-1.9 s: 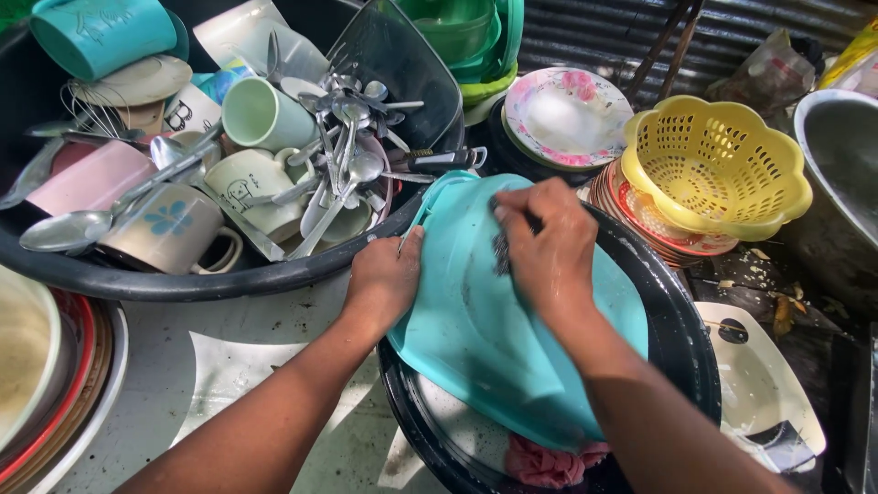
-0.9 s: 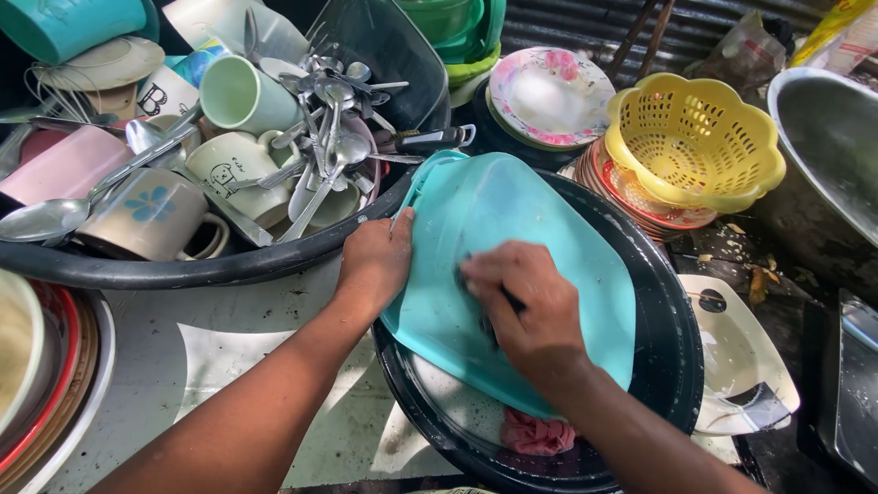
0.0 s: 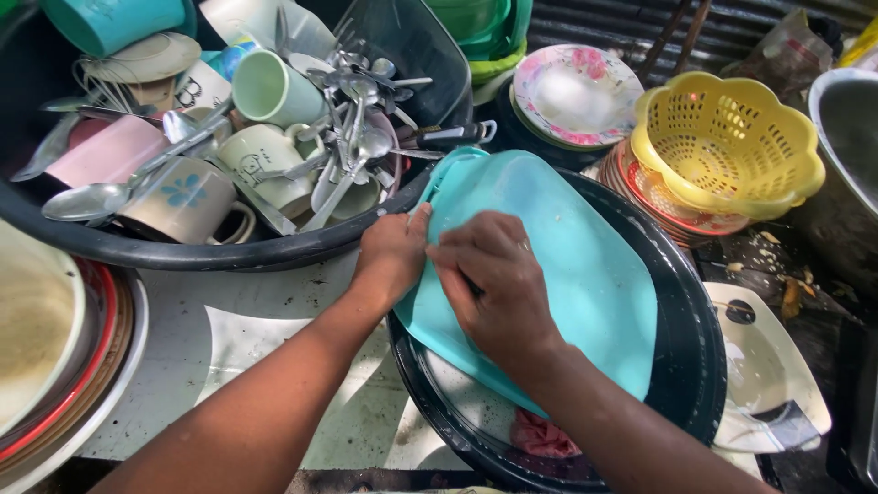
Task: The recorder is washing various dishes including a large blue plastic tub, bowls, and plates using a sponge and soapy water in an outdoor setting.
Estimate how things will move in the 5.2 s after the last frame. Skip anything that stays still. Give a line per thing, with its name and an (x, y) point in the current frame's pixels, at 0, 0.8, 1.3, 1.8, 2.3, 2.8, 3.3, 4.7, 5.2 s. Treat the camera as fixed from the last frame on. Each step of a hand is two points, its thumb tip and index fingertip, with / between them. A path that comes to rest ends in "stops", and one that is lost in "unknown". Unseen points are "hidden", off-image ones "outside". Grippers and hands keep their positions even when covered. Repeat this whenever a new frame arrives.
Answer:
steel wool scourer: (471, 285) hidden hidden (502, 264) (515, 299) hidden hidden hidden hidden
left hand: (425, 204)/(424, 241) (424, 210)/(424, 240) (427, 211)/(424, 246) (425, 208)/(423, 245) (426, 207)/(425, 249) (427, 210)/(424, 244) (428, 212)/(426, 245) (434, 234)/(426, 239) (436, 239)/(428, 245)
right hand: (444, 274)/(438, 262) (448, 261)/(425, 218) (450, 296)/(438, 233) (465, 322)/(501, 213) (471, 295)/(489, 273) (432, 290)/(461, 313) (424, 259)/(445, 276) (411, 211)/(429, 226) (418, 223)/(433, 234)

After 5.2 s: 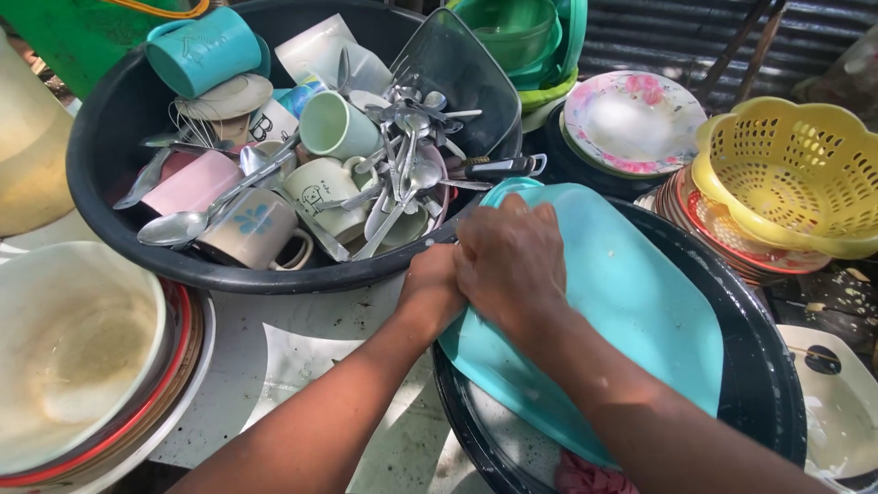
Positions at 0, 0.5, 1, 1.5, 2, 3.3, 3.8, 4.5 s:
steel wool scourer: hidden hidden hidden hidden (638, 345) (517, 307) (517, 306) hidden
left hand: (480, 263)/(471, 268) (477, 242)/(468, 263) (476, 241)/(466, 265) (472, 235)/(466, 268) stops
right hand: (462, 250)/(477, 261) (469, 274)/(489, 294) (463, 296)/(476, 310) (508, 339)/(529, 366) (641, 294)/(652, 322) (540, 234)/(550, 260) (544, 227)/(549, 254) (559, 233)/(568, 258)

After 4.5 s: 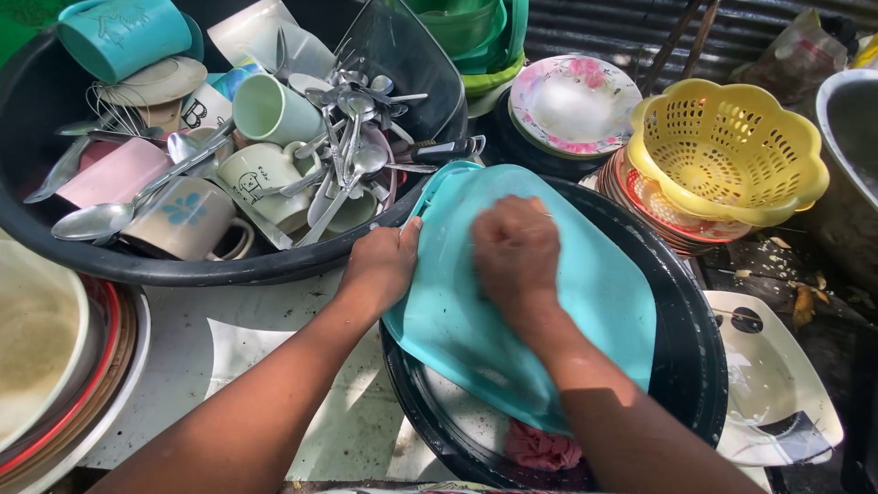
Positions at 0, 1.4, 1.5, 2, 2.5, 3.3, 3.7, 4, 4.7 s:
right hand: (499, 218)/(509, 242) (621, 250)/(622, 267) (598, 241)/(596, 256) (622, 240)/(621, 258) (634, 282)/(633, 309) (438, 245)/(470, 178) (441, 259)/(473, 193) (444, 272)/(484, 207) (481, 298)/(513, 233)

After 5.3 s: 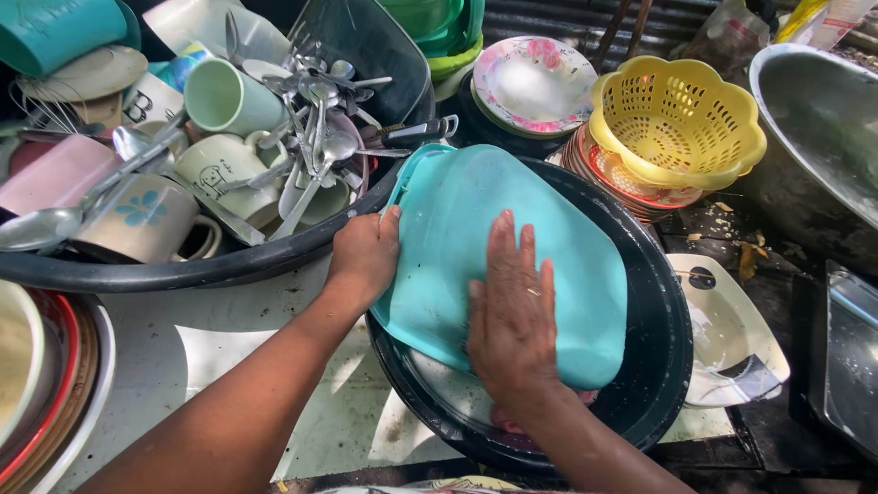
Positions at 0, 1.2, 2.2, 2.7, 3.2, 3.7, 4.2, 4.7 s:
teal plastic tub: (501, 268) (495, 267) (494, 270) (475, 276) (481, 274) (469, 274) (499, 278) (512, 278)
steel wool scourer: hidden hidden hidden (459, 158) (459, 148) (459, 140) (480, 187) (477, 164)
right hand: (486, 291)/(509, 229) (550, 319)/(577, 269) (427, 145)/(453, 180) (438, 89)/(455, 123) (408, 108)/(428, 142) (483, 108)/(490, 125) (508, 133)/(507, 160) (454, 137)/(461, 159)

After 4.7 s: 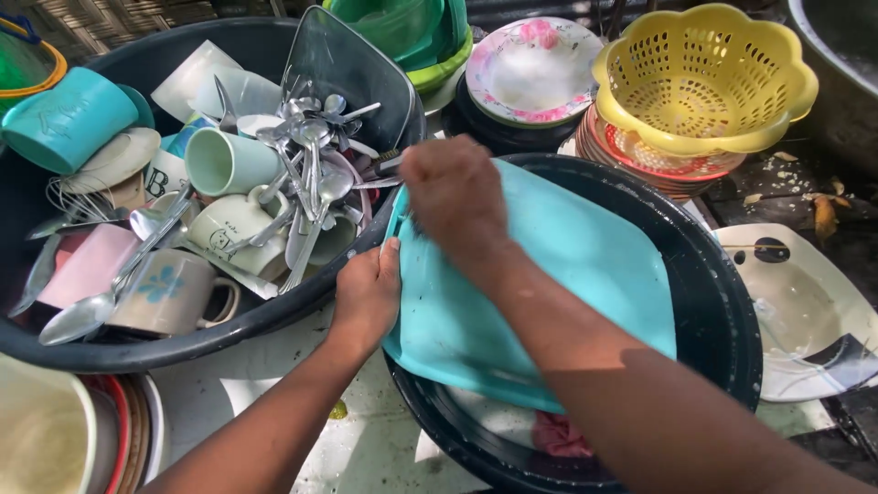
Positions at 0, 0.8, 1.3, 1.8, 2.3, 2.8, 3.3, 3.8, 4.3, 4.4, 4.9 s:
teal plastic tub: (528, 285) (507, 286) (503, 290) (512, 289) (517, 297) (524, 295) (484, 92) (478, 67) (737, 142) (827, 141) outside
steel wool scourer: (472, 180) (458, 141) (481, 164) (499, 182) (560, 203) (546, 254) (570, 401) stops
left hand: (393, 235)/(398, 263) (390, 230)/(396, 271) (391, 225)/(397, 266) (393, 227)/(400, 266) (401, 230)/(404, 271) (400, 243)/(402, 283) (203, 78)/(290, 128) (291, 77)/(320, 90) (784, 324)/(760, 263) (832, 340)/(827, 284) outside
right hand: (438, 152)/(450, 172) (473, 94)/(489, 92) (471, 106)/(477, 71) (498, 137)/(490, 93) (565, 168)/(578, 132) (552, 210)/(566, 171) (605, 308)/(588, 319) (638, 279)/(609, 270) outside/(834, 204) outside outside

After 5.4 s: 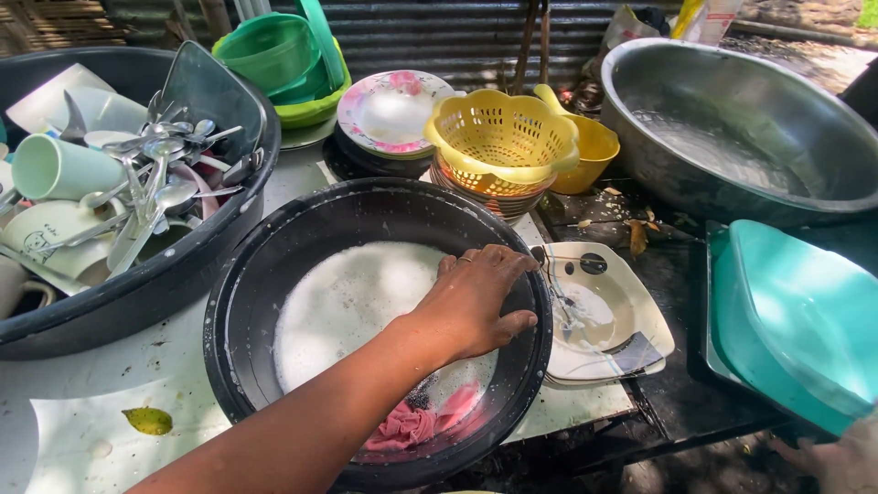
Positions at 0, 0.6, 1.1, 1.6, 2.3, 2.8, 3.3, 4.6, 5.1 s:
teal plastic tub: (803, 322) (804, 313) (805, 324) (806, 336) (775, 305) (654, 276) stops
steel wool scourer: (420, 394) (420, 394) (420, 394) (420, 394) (420, 394) (420, 394) (420, 394) (382, 280) (195, 317)
pink cloth: (414, 425) (414, 425) (414, 425) (414, 425) (414, 425) (414, 425) (414, 425) (359, 361) (335, 349)
rectangular metal tray: (716, 350) (716, 350) (716, 350) (716, 350) (716, 368) (555, 361) stops
left hand: (529, 326)/(531, 262) (539, 325)/(532, 282) (529, 317)/(522, 283) (530, 317)/(522, 287) (522, 320)/(513, 290) (386, 352)/(364, 316) (368, 405)/(383, 350) (335, 248)/(362, 255) (176, 304)/(195, 295)
right hand: outside/(861, 372) (864, 401)/(827, 402) unknown

